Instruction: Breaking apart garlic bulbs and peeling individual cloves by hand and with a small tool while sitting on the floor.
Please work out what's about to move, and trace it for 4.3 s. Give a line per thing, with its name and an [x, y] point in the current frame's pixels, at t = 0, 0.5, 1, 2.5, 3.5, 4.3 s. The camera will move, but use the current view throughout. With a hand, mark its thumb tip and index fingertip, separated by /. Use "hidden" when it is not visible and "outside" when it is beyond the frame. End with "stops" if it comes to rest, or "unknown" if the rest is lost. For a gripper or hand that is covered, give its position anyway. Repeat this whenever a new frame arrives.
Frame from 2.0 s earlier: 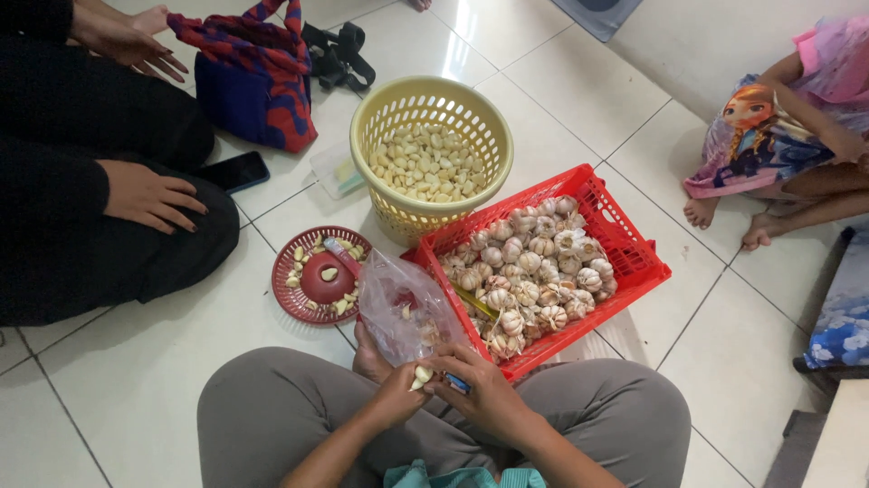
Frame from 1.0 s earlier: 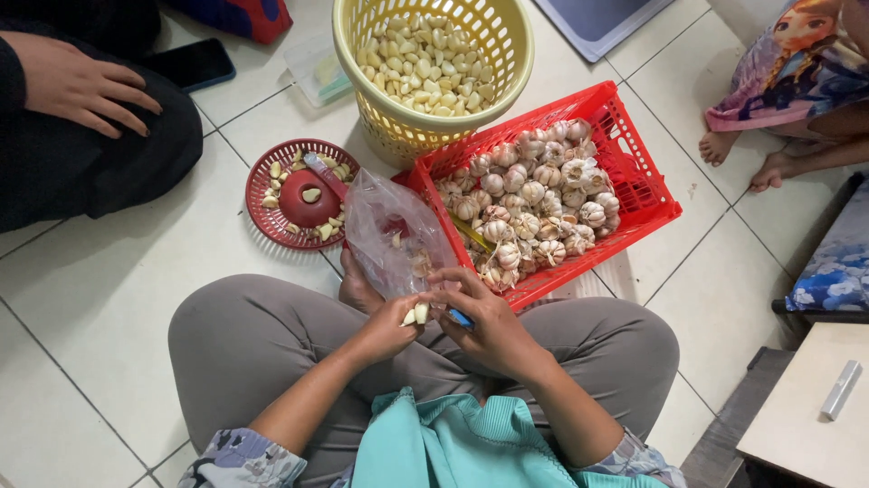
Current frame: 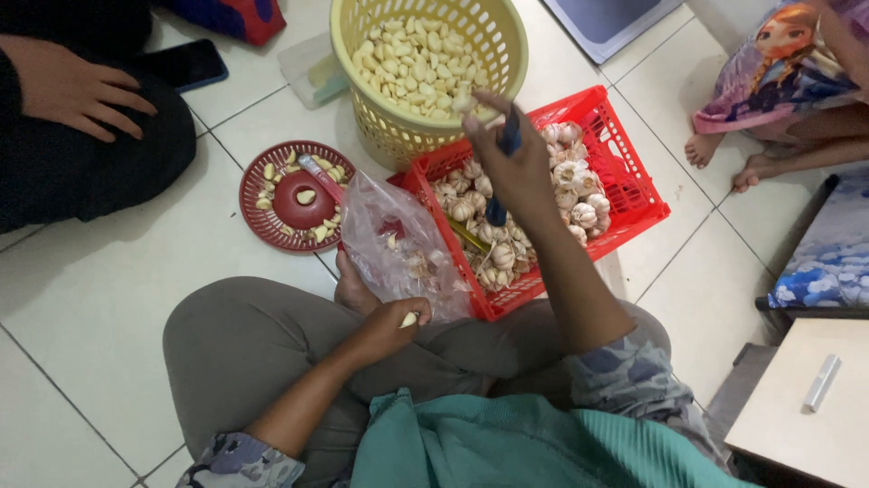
blue utility knife: [504, 165] [444, 315] [450, 309] [447, 325] [468, 357] [457, 328]
right hand: [471, 123]/[476, 102] [416, 326]/[407, 315] [416, 318]/[418, 307] [449, 333]/[426, 299] [452, 330]/[431, 325] [428, 323]/[427, 312]

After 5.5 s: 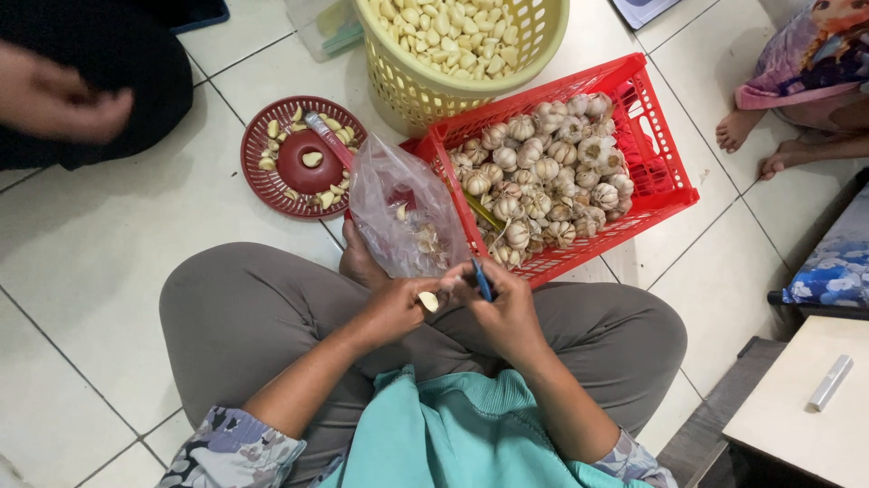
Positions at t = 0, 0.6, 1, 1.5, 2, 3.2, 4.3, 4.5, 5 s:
blue utility knife: [482, 281] [481, 256] [468, 298] [455, 297] [458, 294] [545, 177] [537, 176] [535, 177] [566, 168]
left hand: [429, 300]/[456, 295] [438, 294]/[431, 306] [430, 298]/[447, 302] [433, 297]/[430, 304] [436, 296]/[436, 298] [418, 305]/[423, 305] [412, 291]/[418, 297] [412, 291]/[417, 297] [412, 286]/[415, 291]
right hand: [445, 284]/[444, 275] [456, 250]/[454, 241] [440, 305]/[438, 296] [435, 295]/[432, 296] [419, 309]/[423, 288] [540, 196]/[535, 193] [518, 187]/[527, 184] [515, 179]/[524, 191] [543, 172]/[558, 155]

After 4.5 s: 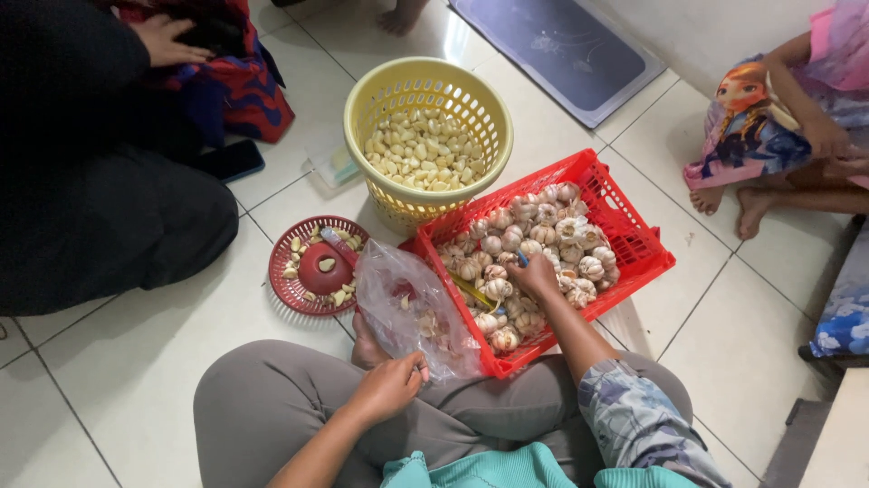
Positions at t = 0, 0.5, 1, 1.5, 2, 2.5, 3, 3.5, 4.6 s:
blue utility knife: [523, 260] [542, 251] [457, 339] [433, 375] [428, 371] [423, 355] [453, 341] [440, 348] [467, 336]
garlic bulb with stalk: hidden [531, 252] [422, 347] [408, 361] [408, 363] [399, 356] [401, 348] [409, 355] [419, 356]
left hand: [416, 374]/[422, 380] [416, 369]/[419, 374] [416, 370]/[424, 340] [429, 378]/[413, 343] [415, 376]/[418, 351] [422, 364]/[426, 345] [423, 354]/[427, 338] [428, 366]/[418, 346] [438, 381]/[428, 350]
right hand: [505, 264]/[515, 274] [521, 256]/[535, 240] [427, 356]/[417, 335] [414, 389]/[421, 363] [416, 383]/[420, 353] [414, 367]/[413, 341] [424, 352]/[425, 333] [427, 357]/[429, 332] [449, 359]/[449, 340]

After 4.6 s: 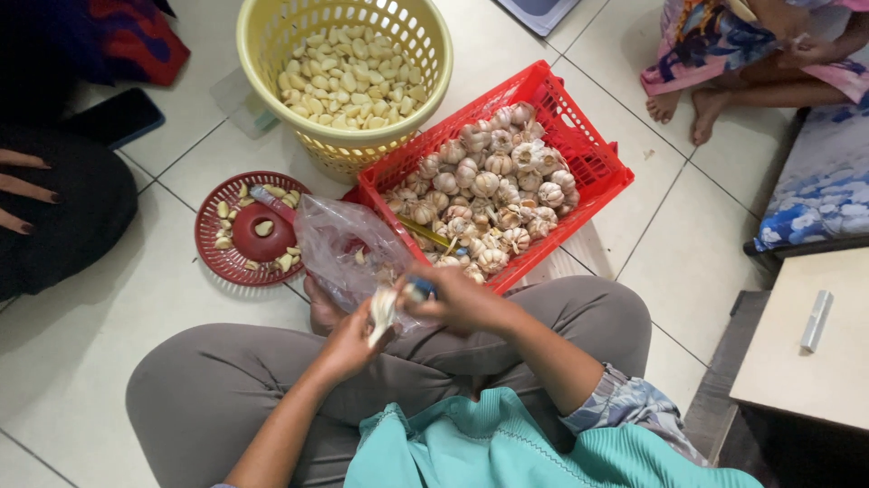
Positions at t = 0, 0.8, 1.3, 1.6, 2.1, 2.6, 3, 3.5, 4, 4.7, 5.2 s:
blue utility knife: [421, 289] [484, 207] [489, 234] [493, 228] [500, 225] [495, 226] [496, 226] [502, 228] [493, 227] [390, 318] [397, 318]
garlic bulb with stalk: [382, 309] [462, 221] stops
left hand: [399, 336]/[385, 305] [382, 326]/[376, 320] [381, 329]/[376, 322] [379, 329]/[373, 321] [374, 328]/[369, 321] [369, 326]/[366, 318] [368, 326]/[365, 317] [368, 325]/[365, 318] [369, 324]/[364, 315] [382, 333]/[373, 319] [376, 318]/[373, 308]
right hand: [404, 316]/[402, 296] [479, 229]/[484, 219] [470, 231]/[488, 222] [483, 224]/[490, 217] [484, 218]/[492, 216] [478, 219]/[487, 226] [469, 222]/[474, 232] [478, 224]/[484, 231] [461, 204]/[464, 196] [362, 327]/[354, 318] [379, 315]/[361, 292]

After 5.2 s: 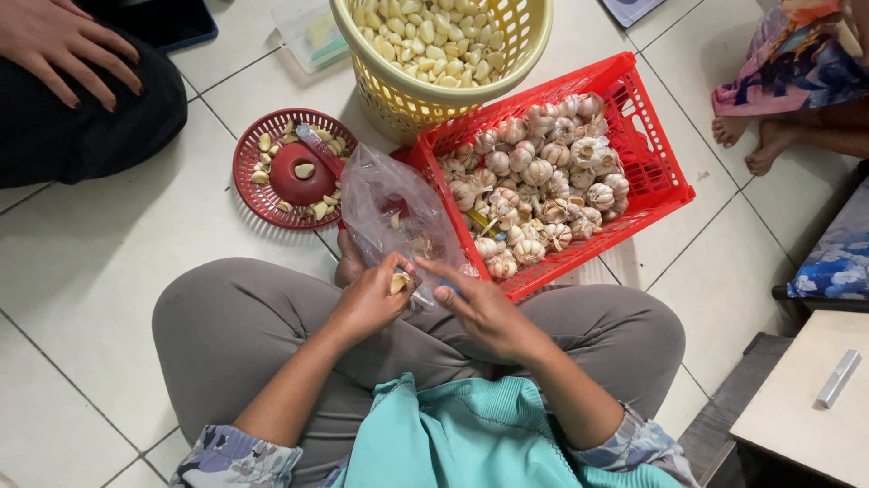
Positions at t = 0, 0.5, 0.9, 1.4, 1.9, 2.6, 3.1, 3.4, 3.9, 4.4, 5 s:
blue utility knife: [449, 291] [432, 300] [430, 297] [437, 299] [434, 295] [445, 310] [462, 293] [434, 296] [445, 305] [437, 303] [461, 277]
large garlic clove: [398, 282] [399, 284] [402, 284] [405, 289] [410, 294] [414, 291] [412, 293] [412, 291] [409, 290] [409, 298] [414, 298]
left hand: [415, 286]/[412, 275] [407, 293]/[409, 275] [407, 296]/[410, 278] [408, 302]/[410, 283] [408, 304]/[412, 282] [416, 300]/[412, 284] [416, 295]/[413, 281] [413, 297]/[411, 279] [412, 294]/[409, 278] [421, 294]/[412, 284] [419, 302]/[420, 277]
right hand: [434, 285]/[414, 258] [412, 301]/[403, 265] [414, 295]/[405, 269] [416, 295]/[404, 270] [415, 294]/[403, 273] [437, 282]/[415, 283] [446, 279]/[434, 247] [423, 301]/[408, 267] [422, 300]/[412, 281] [421, 305]/[411, 285] [426, 270]/[428, 270]

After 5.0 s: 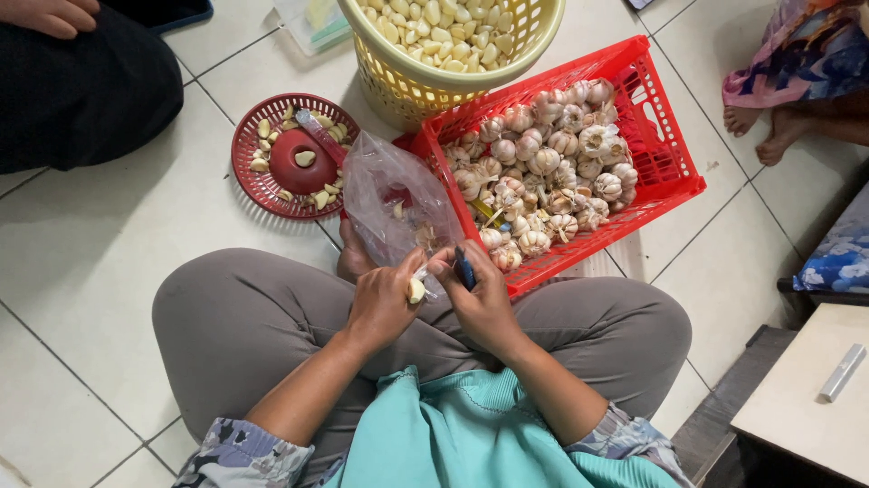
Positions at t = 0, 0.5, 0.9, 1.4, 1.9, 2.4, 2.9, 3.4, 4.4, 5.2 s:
blue utility knife: [464, 270] [467, 276] [446, 308] [475, 282] [467, 308] [464, 308] [469, 292] [439, 318] [444, 315] [453, 318]
left hand: [421, 293]/[422, 268] [421, 281]/[414, 268] [425, 286]/[417, 278] [428, 293]/[434, 281] [445, 309]/[453, 292] [436, 313]/[427, 303] [440, 307]/[443, 294] [426, 303]/[421, 284] [424, 298]/[418, 290] [420, 305]/[419, 292]
right hand: [429, 262]/[431, 262] [430, 278]/[435, 273] [426, 292]/[416, 289] [443, 272]/[437, 256] [437, 312]/[424, 296] [439, 309]/[433, 301] [431, 304]/[434, 281] [426, 304]/[415, 301] [422, 301]/[412, 298] [417, 304]/[408, 301]

